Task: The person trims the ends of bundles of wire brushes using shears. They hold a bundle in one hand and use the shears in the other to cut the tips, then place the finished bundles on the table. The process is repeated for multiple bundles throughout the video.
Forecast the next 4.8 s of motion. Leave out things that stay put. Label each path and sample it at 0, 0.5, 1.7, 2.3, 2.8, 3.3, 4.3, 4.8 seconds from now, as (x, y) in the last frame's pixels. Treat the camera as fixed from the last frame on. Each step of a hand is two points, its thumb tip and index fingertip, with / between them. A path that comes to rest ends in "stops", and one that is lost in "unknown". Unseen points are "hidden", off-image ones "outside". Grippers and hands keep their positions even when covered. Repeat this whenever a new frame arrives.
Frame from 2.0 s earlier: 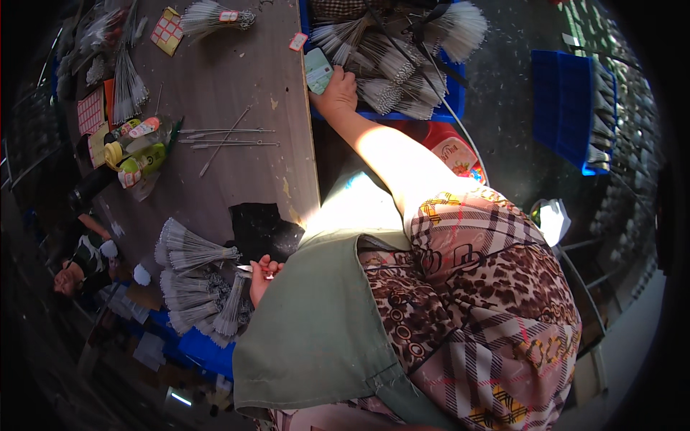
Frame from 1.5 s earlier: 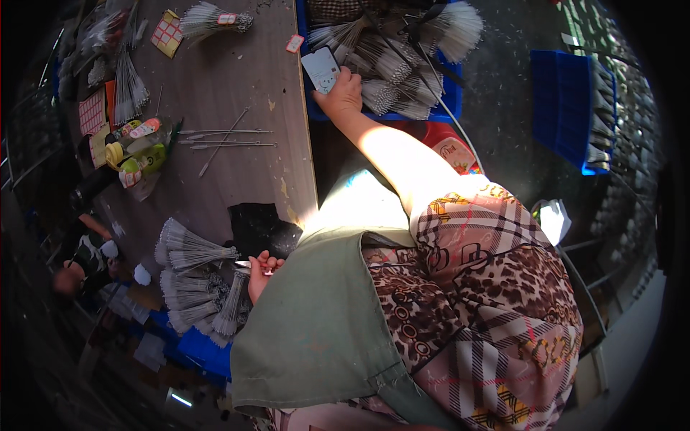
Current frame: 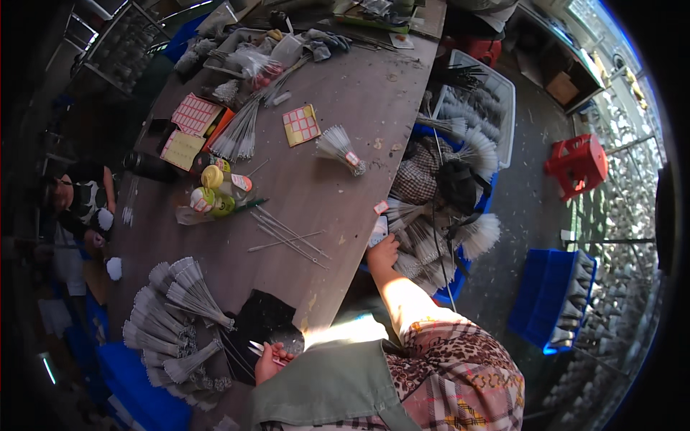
small red-handled shears: (265, 352) (266, 355) (247, 368) (281, 304) (257, 297) (208, 359) (233, 363) hidden
bundle of white-tipped wire brushes: (191, 362) (191, 362) (191, 362) (199, 355) (187, 375) (252, 359) (269, 352) (264, 350)
left hand: (263, 342)/(279, 346) (265, 347)/(282, 348) (245, 371)/(244, 352) (203, 336)/(205, 333) (207, 356)/(195, 354) (273, 341)/(252, 332) (289, 333)/(268, 325) (286, 336)/(272, 327)
right hand: (367, 245)/(391, 237) (386, 240)/(392, 240) (266, 375)/(268, 367) (278, 313)/(292, 322) (256, 308)/(262, 311) (211, 359)/(204, 359) (234, 359)/(229, 358) (153, 324)/(131, 325)

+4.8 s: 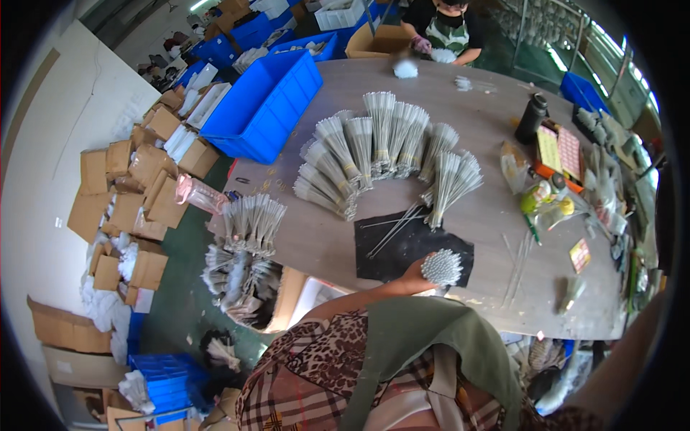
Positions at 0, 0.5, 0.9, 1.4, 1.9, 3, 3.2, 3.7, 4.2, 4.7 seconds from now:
bundle of white-tipped wire brushes: (441, 269) (440, 269) (440, 270) (439, 271) (441, 268) (438, 266) (439, 266) (439, 264) (431, 240) (429, 237)
left hand: (443, 283)/(447, 267) (444, 282)/(449, 265) (441, 282)/(446, 269) (442, 278)/(447, 266) (440, 281)/(445, 266) (440, 281)/(443, 262) (442, 281)/(442, 260) (441, 279)/(440, 257) (442, 262)/(448, 243) (432, 240)/(435, 222)
right hand: (613, 252)/(612, 233) (495, 275)/(488, 263) (490, 280)/(485, 268) (486, 281)/(482, 269) (481, 278)/(477, 265) (474, 272)/(474, 254) (475, 270)/(475, 253) (511, 253)/(506, 230) unknown

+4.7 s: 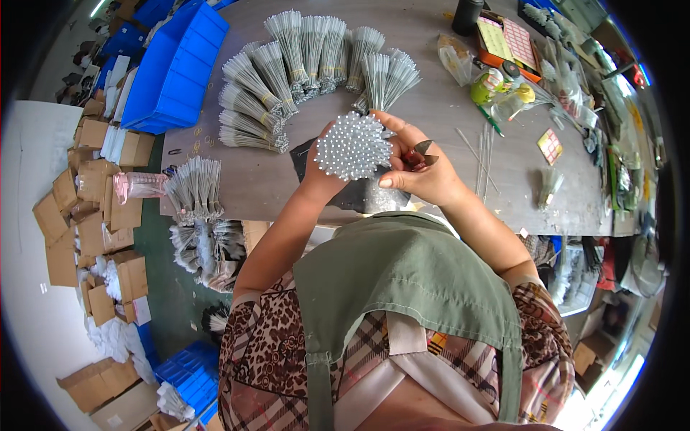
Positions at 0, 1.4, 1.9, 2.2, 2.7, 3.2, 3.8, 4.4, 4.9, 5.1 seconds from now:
small red-handled shears: (420, 156) (437, 148) (422, 153) (409, 166) (406, 173) (405, 179) (404, 179) (399, 185) stops
bundle of white-tipped wire brushes: (353, 149) (369, 134) (355, 135) (352, 134) (352, 144) (354, 147) (349, 142) (345, 142) stops
left hand: (368, 151)/(367, 129) (370, 157)/(353, 128) (350, 146)/(334, 122) (347, 144)/(331, 120) (341, 152)/(329, 127) (338, 154)/(331, 128) (334, 144)/(327, 122) (328, 140)/(324, 118) (335, 137)/(328, 115) (336, 138)/(328, 115)
right hand: (378, 189)/(377, 117) (398, 154)/(404, 126) (436, 153)/(409, 171) (421, 175)/(408, 187) (416, 185)/(404, 195) (415, 191)/(403, 199) (417, 191)/(403, 198) (414, 200)/(406, 194) (416, 200)/(409, 183) (413, 197)/(408, 185)

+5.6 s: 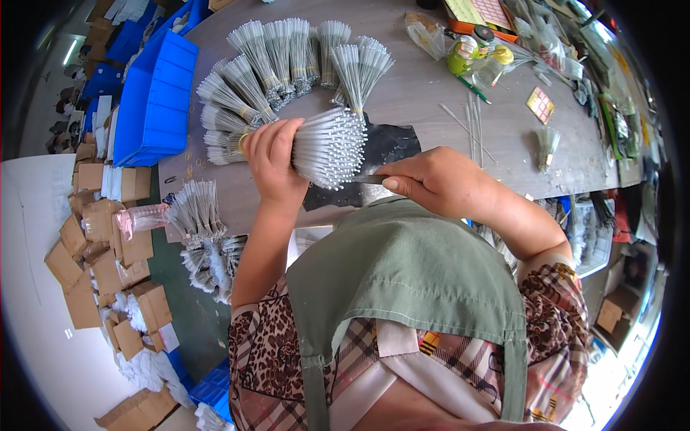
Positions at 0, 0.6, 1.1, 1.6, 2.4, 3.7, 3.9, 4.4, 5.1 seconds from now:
small red-handled shears: (373, 179) (382, 175) (385, 172) (384, 170) (472, 96) (404, 175) (406, 174) (398, 180) (415, 178)
bundle of white-tipped wire brushes: (321, 148) (332, 148) (332, 150) (334, 150) (323, 142) (369, 193) stops
left hand: (310, 142)/(300, 121) (334, 153)/(312, 134) (339, 157)/(314, 135) (335, 156)/(314, 135) (334, 166)/(317, 145) (369, 235)/(371, 202) (369, 234)/(372, 204) (368, 234)/(371, 209) (377, 233)/(373, 207)
right hand: (392, 185)/(389, 177) (393, 178)/(385, 184) (399, 165)/(383, 198) (401, 159)/(380, 198) (484, 114)/(447, 116) (410, 185)/(408, 164) (411, 183)/(410, 162) (404, 192)/(410, 171) (398, 195)/(394, 185)

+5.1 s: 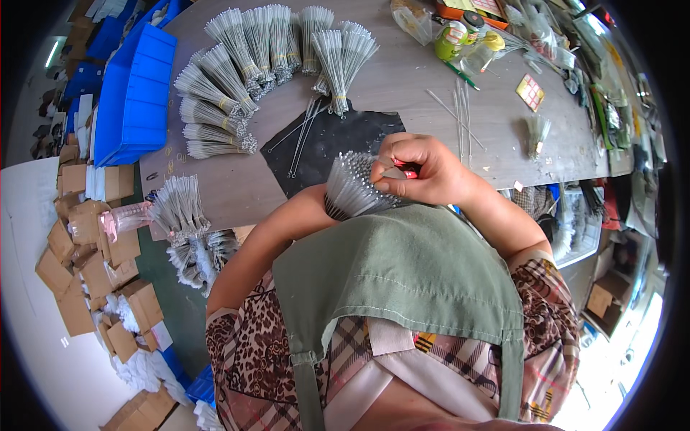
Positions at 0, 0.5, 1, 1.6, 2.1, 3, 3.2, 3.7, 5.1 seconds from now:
small red-handled shears: (402, 170) (406, 148) (463, 69) (403, 102) (395, 160) (393, 166) (392, 164) (405, 127) (395, 174)
bundle of white-tipped wire brushes: (356, 186) (355, 180) (327, 157) (349, 164) (361, 186) (363, 186) (363, 185) (358, 171) (338, 163)
single thin wire brush: (370, 181) (374, 160) (460, 113) hidden hidden hidden hidden hidden hidden
left hand: (363, 228)/(359, 200) (354, 220)/(353, 193) (343, 178)/(345, 150) (351, 201)/(346, 166) (362, 228)/(361, 195) (362, 231)/(367, 198) (362, 230)/(367, 198) (356, 204)/(346, 171) (349, 178)/(323, 153)
right hand: (385, 188)/(380, 178) (400, 139)/(401, 135) (456, 70)/(460, 72) (416, 110)/(408, 107) (409, 179)/(404, 140) (405, 177)/(410, 149) (402, 177)/(413, 150) (417, 140)/(421, 139) (411, 164)/(415, 209)

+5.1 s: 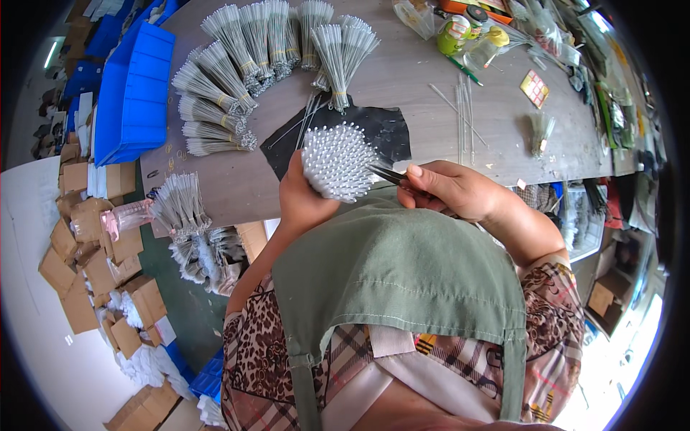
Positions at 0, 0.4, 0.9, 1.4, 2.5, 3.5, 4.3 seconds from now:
small red-handled shears: (395, 177) (392, 177) (388, 177) (431, 108) (451, 92) (418, 144) (418, 155)
bundle of white-tipped wire brushes: (337, 163) (338, 164) (344, 166) (342, 168) (351, 164) (339, 176) (338, 180)
single thin wire brush: hidden hidden hidden hidden (395, 124) (466, 133) (466, 133)
left hand: (348, 178)/(322, 153) (345, 179)/(318, 155) (353, 188)/(323, 156) (350, 191)/(323, 163) (363, 194)/(334, 156) (348, 193)/(345, 167) (346, 190)/(343, 169)
right hand: (411, 167)/(414, 212) (406, 164)/(418, 210) (403, 163)/(416, 208) (441, 126)/(424, 151) (430, 104)/(424, 100) (385, 153)/(377, 143) (384, 164)/(374, 151)

